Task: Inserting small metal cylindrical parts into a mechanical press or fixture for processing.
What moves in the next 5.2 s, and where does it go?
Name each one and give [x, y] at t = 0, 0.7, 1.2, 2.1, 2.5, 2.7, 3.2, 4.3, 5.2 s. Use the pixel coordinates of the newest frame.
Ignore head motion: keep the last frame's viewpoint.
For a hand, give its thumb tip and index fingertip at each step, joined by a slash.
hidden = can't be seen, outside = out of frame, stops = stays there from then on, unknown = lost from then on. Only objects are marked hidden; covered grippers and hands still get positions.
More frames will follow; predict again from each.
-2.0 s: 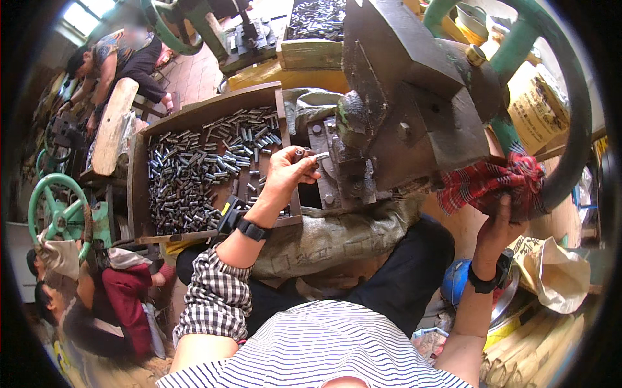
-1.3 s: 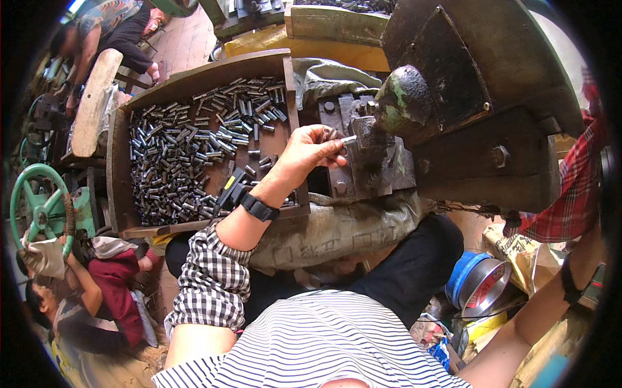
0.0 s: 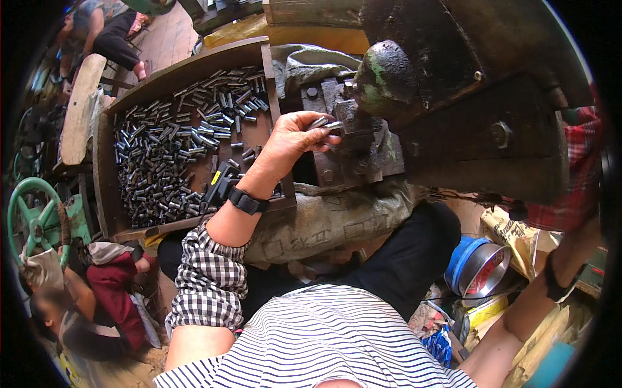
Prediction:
red plaid cloth: hidden hidden hidden [535, 193] [468, 203] stops
small metal sleeves and pins: [326, 125] [307, 142] [327, 127] [318, 130] hidden hidden hidden hidden hidden
left hand: [325, 131]/[329, 120] [312, 130]/[313, 122] [325, 126]/[326, 123] [305, 134]/[302, 122] [231, 178]/[230, 168] [234, 181]/[235, 171] [241, 176]/[238, 168] [243, 171]/[249, 162] [247, 174]/[252, 165]

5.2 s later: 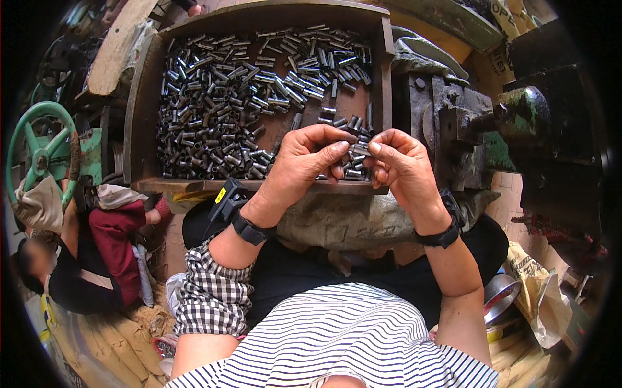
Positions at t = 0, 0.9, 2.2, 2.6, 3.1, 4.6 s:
small metal sleeves and pins: [358, 148] [350, 219] [316, 140] [312, 138] [310, 127] [341, 136]
left hand: [345, 148]/[351, 139] [354, 239]/[361, 207] [323, 142]/[317, 139] [324, 141]/[326, 137] [321, 130]/[327, 127] [334, 132]/[337, 130]
right hand: [378, 143]/[375, 144] [356, 218]/[362, 206] [344, 152]/[344, 138] [360, 145]/[358, 139] [364, 151]/[360, 139] [368, 134]/[366, 132]

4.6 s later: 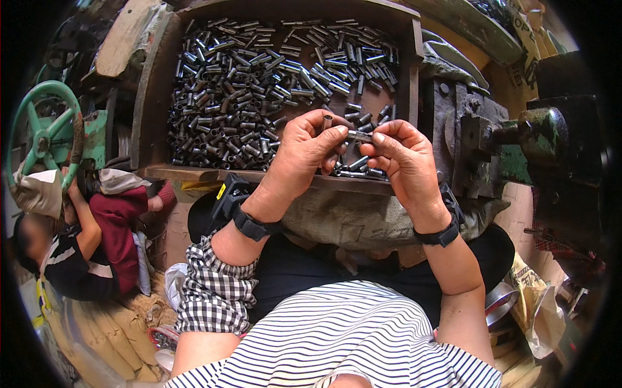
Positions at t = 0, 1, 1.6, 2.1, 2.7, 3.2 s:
red plaid cloth: [564, 254] [564, 254] [564, 254] [563, 236] hidden hidden
small metal sleeves and pins: [350, 134] [354, 142] [372, 150] [443, 126] [451, 130] [452, 126]
left hand: [344, 129]/[346, 126] [358, 142]/[358, 144] [374, 151]/[377, 149] [446, 126]/[440, 124] [449, 127]/[444, 125] [462, 133]/[459, 130]
right hand: [381, 134]/[378, 131] [389, 142]/[389, 136] [423, 180]/[429, 173] [574, 257]/[580, 250] unknown

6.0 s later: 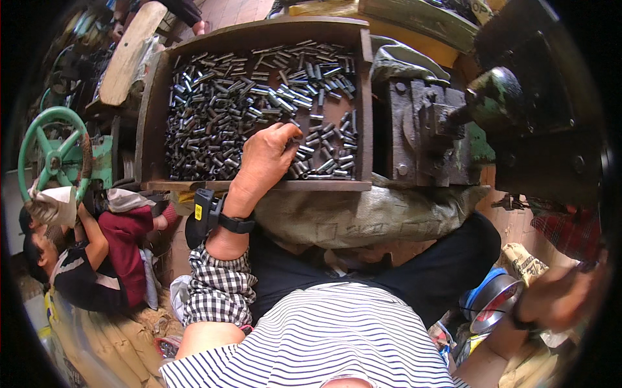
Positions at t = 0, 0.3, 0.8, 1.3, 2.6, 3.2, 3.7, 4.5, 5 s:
small metal sleeves and pins: hidden hidden hidden hidden [308, 254] [267, 172] [286, 173] [320, 177] [322, 186]
left hand: [296, 145]/[297, 133] [295, 157]/[294, 145] [302, 151]/[295, 147] [307, 143]/[296, 139] [302, 257]/[304, 253] [266, 177]/[272, 164] [301, 146]/[290, 138] [306, 170]/[313, 169] [315, 185]/[321, 181]
right hand: [562, 266]/[575, 256] [341, 164]/[338, 161] [336, 161]/[334, 150] [337, 152]/[341, 144] [314, 254]/[318, 244] [323, 138]/[325, 136] [327, 144]/[324, 138] [342, 181]/[341, 175] [348, 185]/[345, 186]

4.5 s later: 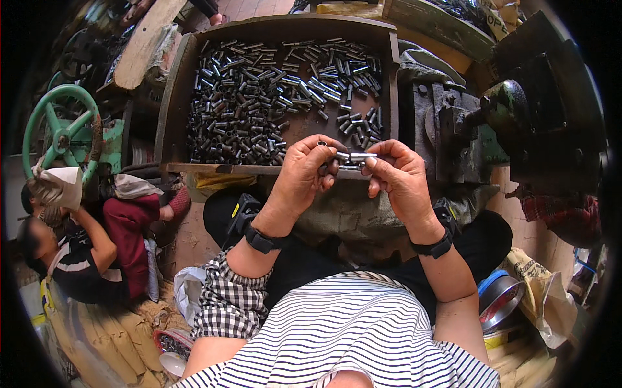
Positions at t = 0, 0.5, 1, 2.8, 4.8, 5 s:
red plaid cloth: [559, 213] [559, 213] [559, 213] hidden [592, 212] [572, 200]
small metal sleeves and pins: [348, 156] [352, 165] [364, 180] [430, 122] [428, 121] hidden
left hand: [334, 148]/[340, 150] [345, 162]/[349, 161] [366, 178]/[369, 176] [435, 123]/[431, 122] [426, 121]/[423, 120] [363, 100]/[358, 90]
right hand: [374, 158]/[371, 155] [381, 161]/[375, 167] [389, 173]/[386, 182] unknown

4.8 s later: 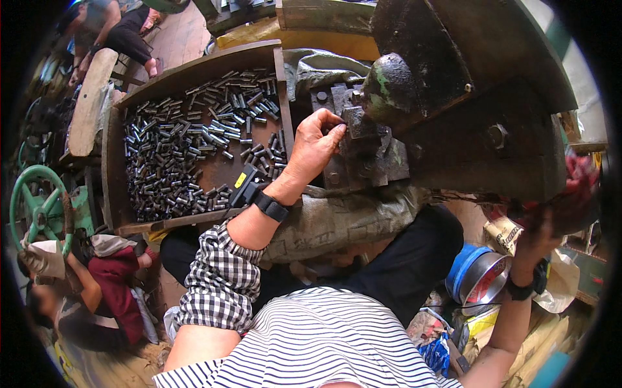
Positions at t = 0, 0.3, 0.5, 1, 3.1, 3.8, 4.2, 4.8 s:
green press handwheel: [564, 87] [558, 85] [551, 83] [527, 76] hidden hidden hidden hidden
red plaid cloth: [569, 192] [528, 196] [447, 203] stops
small metal sleeves and pins: hidden hidden hidden hidden [274, 173] [247, 152] [242, 170] [267, 162]
left hand: [341, 127]/[339, 127] [264, 133]/[259, 123] [237, 174]/[234, 165] [253, 184]/[250, 175] [264, 172]/[272, 166] [246, 171]/[246, 156] [245, 170]/[240, 159] [259, 166]/[254, 161]

